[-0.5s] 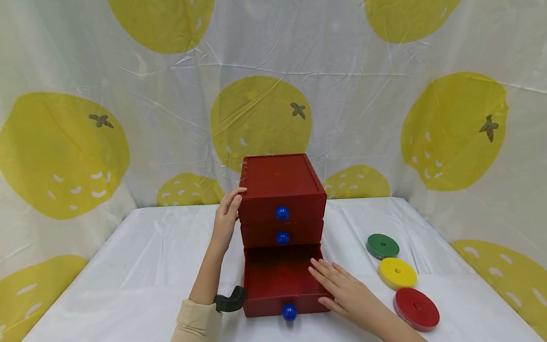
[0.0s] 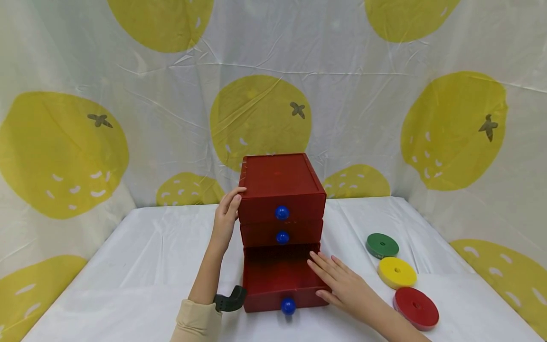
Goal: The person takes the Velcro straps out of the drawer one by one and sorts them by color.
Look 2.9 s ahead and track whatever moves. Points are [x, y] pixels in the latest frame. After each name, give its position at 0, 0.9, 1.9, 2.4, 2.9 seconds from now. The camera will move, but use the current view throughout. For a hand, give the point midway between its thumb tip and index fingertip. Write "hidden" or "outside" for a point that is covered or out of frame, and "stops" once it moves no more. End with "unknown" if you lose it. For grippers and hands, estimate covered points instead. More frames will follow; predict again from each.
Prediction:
red drawer with blue knob: [286, 287] [285, 274] [283, 261] [283, 259] [283, 257]
right hand: [317, 280] [314, 265] [309, 250] [307, 246] [306, 245]

